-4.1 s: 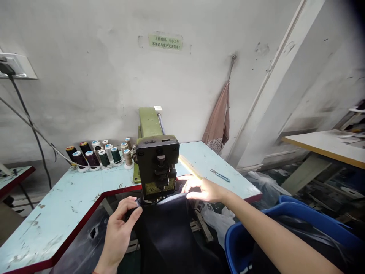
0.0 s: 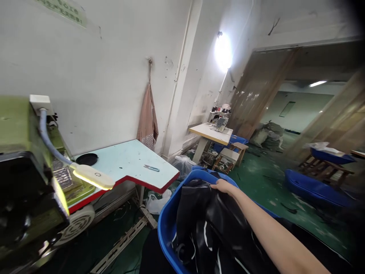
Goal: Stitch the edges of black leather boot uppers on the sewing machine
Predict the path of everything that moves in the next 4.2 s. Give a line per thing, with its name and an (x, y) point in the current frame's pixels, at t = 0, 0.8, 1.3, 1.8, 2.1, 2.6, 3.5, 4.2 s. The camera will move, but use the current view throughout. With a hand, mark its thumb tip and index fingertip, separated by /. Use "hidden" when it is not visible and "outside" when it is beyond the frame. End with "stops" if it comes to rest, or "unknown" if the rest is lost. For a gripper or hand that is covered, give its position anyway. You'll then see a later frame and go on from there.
black leather boot upper: (228, 225) outside (85, 263) (76, 269) outside outside outside outside
right hand: (205, 176)/(209, 179) outside (97, 231)/(108, 228) (95, 225)/(110, 218) (89, 227)/(102, 221) (66, 245)/(83, 240) (59, 249)/(70, 244) (57, 251)/(71, 245)

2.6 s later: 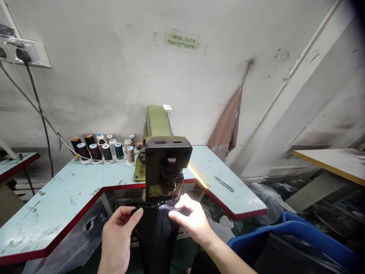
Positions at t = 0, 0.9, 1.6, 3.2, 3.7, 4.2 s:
black leather boot upper: (157, 237) (153, 233) (156, 244) (178, 245) (173, 242) (147, 248)
left hand: (141, 208)/(136, 210) (143, 205)/(136, 204) (153, 208)/(137, 214) (154, 212)/(147, 214) (148, 210)/(144, 216) (118, 212)/(114, 219)
right hand: (171, 211)/(178, 215) (167, 210)/(169, 211) (166, 211)/(170, 212) unknown

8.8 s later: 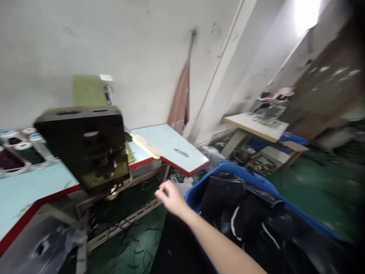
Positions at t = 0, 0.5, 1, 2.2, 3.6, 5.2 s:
black leather boot upper: (222, 198) (221, 191) (148, 244) (123, 215) (121, 222) (104, 234)
right hand: (162, 192)/(165, 193) (240, 166)/(238, 169) (163, 235)/(163, 238) (136, 187)/(141, 187) (126, 191)/(130, 189) (128, 190)/(133, 189)

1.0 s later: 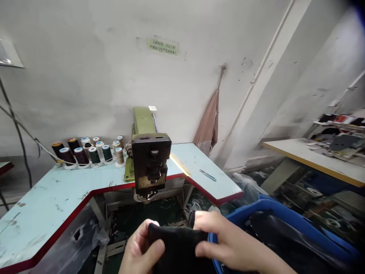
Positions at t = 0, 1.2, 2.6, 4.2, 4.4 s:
black leather boot upper: (178, 250) (155, 220) (154, 226) (140, 231) (131, 233)
right hand: (191, 248)/(189, 253) (165, 198)/(168, 200) (156, 199)/(159, 199) (159, 199)/(162, 199) (152, 201)/(154, 200)

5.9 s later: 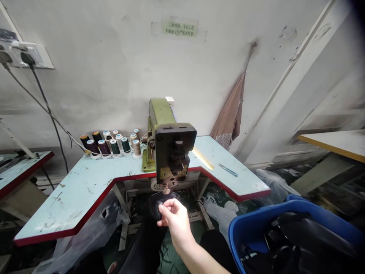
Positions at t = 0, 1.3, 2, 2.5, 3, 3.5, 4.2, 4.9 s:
black leather boot upper: (149, 232) (159, 247) hidden hidden hidden hidden hidden hidden
black leather boot upper: hidden (359, 264) (333, 261) (304, 253) (250, 238) (187, 236) (186, 210) (174, 212)
right hand: (159, 202)/(164, 207) (178, 212)/(180, 219) (338, 233)/(346, 237) unknown

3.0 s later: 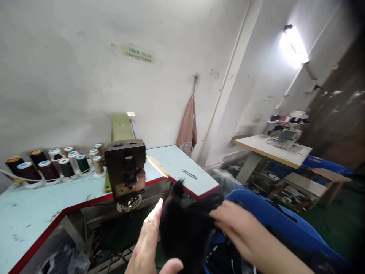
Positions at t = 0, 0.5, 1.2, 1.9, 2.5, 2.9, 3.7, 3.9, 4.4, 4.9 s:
black leather boot upper: (187, 228) (138, 248) (139, 221) (127, 227) (121, 229) (121, 227) (130, 230) (133, 230) (142, 227) (149, 222)
right hand: (219, 222)/(213, 221) (157, 229)/(160, 232) (153, 200)/(162, 206) (139, 205)/(143, 209) (136, 207)/(137, 209) (134, 206)/(135, 209) (135, 206)/(138, 206) (130, 207)/(136, 206) unknown

